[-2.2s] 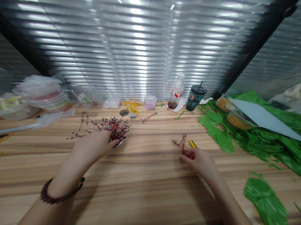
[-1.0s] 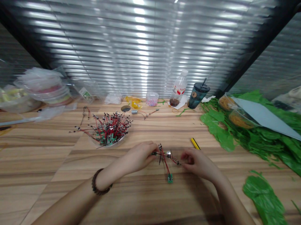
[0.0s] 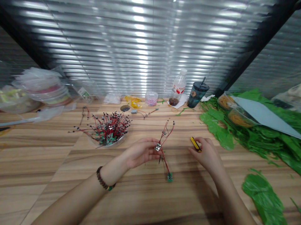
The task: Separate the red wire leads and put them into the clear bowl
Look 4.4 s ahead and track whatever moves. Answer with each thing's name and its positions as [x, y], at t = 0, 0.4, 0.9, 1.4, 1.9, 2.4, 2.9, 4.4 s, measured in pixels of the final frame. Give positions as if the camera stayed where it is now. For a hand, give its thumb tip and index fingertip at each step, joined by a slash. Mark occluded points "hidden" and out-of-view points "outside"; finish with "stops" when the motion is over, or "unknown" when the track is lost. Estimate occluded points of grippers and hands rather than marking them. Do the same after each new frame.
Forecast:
yellow and black screwdriver: [198, 148] [190, 139] [168, 131] [168, 138] [167, 136] [165, 141] [173, 137] [175, 136]
red wire lead with small circuit board: [164, 136] [153, 131] [150, 124] [150, 123] [150, 125] [151, 125] [154, 127] [153, 127]
left hand: [158, 144]/[160, 144] [152, 140]/[152, 138] [149, 132]/[149, 134] [150, 133]/[150, 134] [150, 134]/[149, 134] [152, 136]/[150, 134] [154, 137]/[152, 135] [155, 140]/[154, 144]
right hand: [189, 148]/[191, 143] [189, 142]/[189, 144] [162, 131]/[169, 131] [161, 134]/[157, 134] [160, 134]/[154, 134] [157, 137]/[152, 136] [163, 133]/[155, 135] [162, 132]/[155, 137]

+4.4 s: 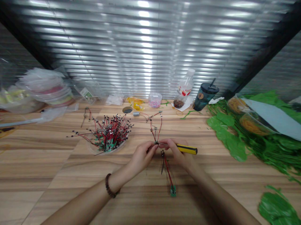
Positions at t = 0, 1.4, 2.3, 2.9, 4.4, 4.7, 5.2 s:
yellow and black screwdriver: [181, 148] [184, 148] [179, 140] [179, 137] stops
red wire lead with small circuit board: [157, 132] [158, 134] [150, 133] [152, 137] [155, 131] [149, 129] [150, 127]
short red wire with small connector: hidden hidden hidden hidden [158, 134] [156, 139] [169, 130]
left hand: [158, 146]/[157, 150] [158, 149]/[155, 155] [158, 145]/[156, 153] [160, 151]/[160, 154] [158, 145]/[155, 153] [155, 142]/[155, 149] [154, 141]/[152, 147]
right hand: [167, 140]/[158, 143] [170, 143]/[161, 146] [177, 142]/[178, 143] [158, 148]/[159, 150] [162, 142]/[161, 147] [161, 143]/[162, 148] [171, 134]/[171, 137]

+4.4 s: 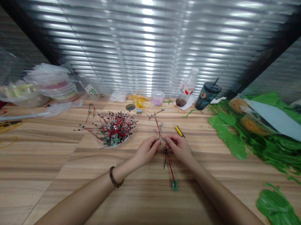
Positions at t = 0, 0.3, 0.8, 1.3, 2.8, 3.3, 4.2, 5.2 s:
yellow and black screwdriver: [182, 134] [182, 134] [182, 134] [182, 134] [182, 134] [182, 134] [180, 128] [181, 144]
red wire lead with small circuit board: [158, 128] [152, 126] [154, 124] [100, 116] hidden hidden hidden hidden
red wire lead with green circuit board: [171, 169] [171, 169] [171, 169] [171, 169] [169, 158] [178, 147] [162, 129] [158, 129]
short red wire with small connector: [161, 131] [159, 135] [171, 127] [168, 128] hidden hidden hidden hidden
left hand: [161, 141]/[158, 149] [158, 138]/[158, 145] [158, 137]/[155, 143] [106, 133]/[93, 145] [122, 127]/[117, 129] [171, 165]/[170, 169] [163, 142]/[158, 147] [163, 142]/[159, 147]
right hand: [165, 138]/[164, 143] [164, 139]/[165, 144] [174, 130]/[173, 134] [172, 132]/[171, 135] [173, 176]/[171, 179] [169, 161]/[163, 155] [181, 132]/[181, 130] [169, 141]/[169, 142]

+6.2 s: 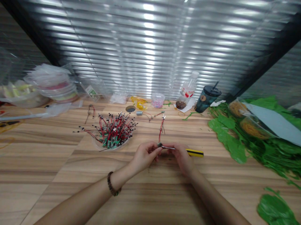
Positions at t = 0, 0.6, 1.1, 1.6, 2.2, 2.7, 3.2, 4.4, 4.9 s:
yellow and black screwdriver: [189, 152] [193, 146] [195, 146] [194, 145] [187, 147] [186, 141] [188, 144] stops
red wire lead with green circuit board: [161, 132] [158, 130] [163, 132] [167, 135] [149, 110] [119, 111] hidden hidden hidden
short red wire with small connector: hidden [164, 134] [167, 131] [166, 130] [158, 136] [159, 135] [158, 136] hidden hidden
red wire lead with small circuit board: hidden hidden hidden hidden hidden hidden hidden outside [60, 108]
left hand: [163, 149]/[159, 154] [160, 144]/[156, 150] [162, 147]/[159, 151] [162, 148]/[160, 152] [144, 129]/[141, 135] [111, 123]/[108, 131] [107, 138]/[109, 141] [74, 105]/[76, 107] [68, 114]/[68, 117]
right hand: [173, 145]/[164, 146] [181, 139]/[173, 142] [181, 138]/[172, 140] [181, 137]/[174, 140] [173, 143]/[168, 146] [181, 143]/[181, 143] [168, 144]/[168, 141] [149, 150]/[147, 153] [148, 152]/[147, 154]

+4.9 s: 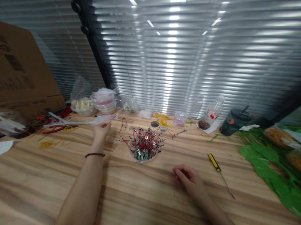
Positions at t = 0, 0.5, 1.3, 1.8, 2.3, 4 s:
clear plastic bowl: [144, 156] [144, 156] [144, 156] [151, 162] [195, 195] [258, 204]
tangled pile of red wire leads: [145, 144] [145, 144] [145, 144] [152, 150] [192, 178] [190, 206]
red wire lead with small circuit board: [112, 119] [117, 124] [115, 126] stops
left hand: [111, 123]/[109, 126] [119, 129]/[117, 131] [120, 134]/[120, 133] [136, 161]/[151, 150] [160, 181]/[168, 175] [173, 216]/[177, 183]
right hand: [175, 170]/[173, 173] [175, 172]/[172, 175] [173, 174]/[170, 170] [148, 168]/[155, 147] unknown

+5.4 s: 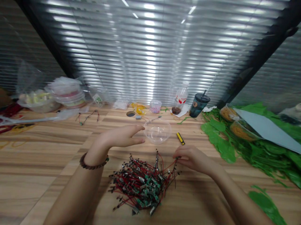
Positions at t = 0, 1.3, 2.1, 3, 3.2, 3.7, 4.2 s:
red wire lead with small circuit board: [170, 166] [168, 162] [169, 168] [173, 169] [170, 159] [161, 133] [155, 128]
left hand: [144, 141]/[144, 130] [153, 168]/[152, 170] [151, 166]/[152, 170] [162, 171]/[162, 176] [161, 170]/[161, 175] [157, 139]/[159, 128] [148, 124]/[148, 125]
right hand: [176, 160]/[173, 162] [178, 160]/[173, 161] [178, 164]/[177, 168] [170, 166]/[166, 168] [166, 160]/[162, 160] [173, 135]/[170, 133] [164, 135]/[163, 129]

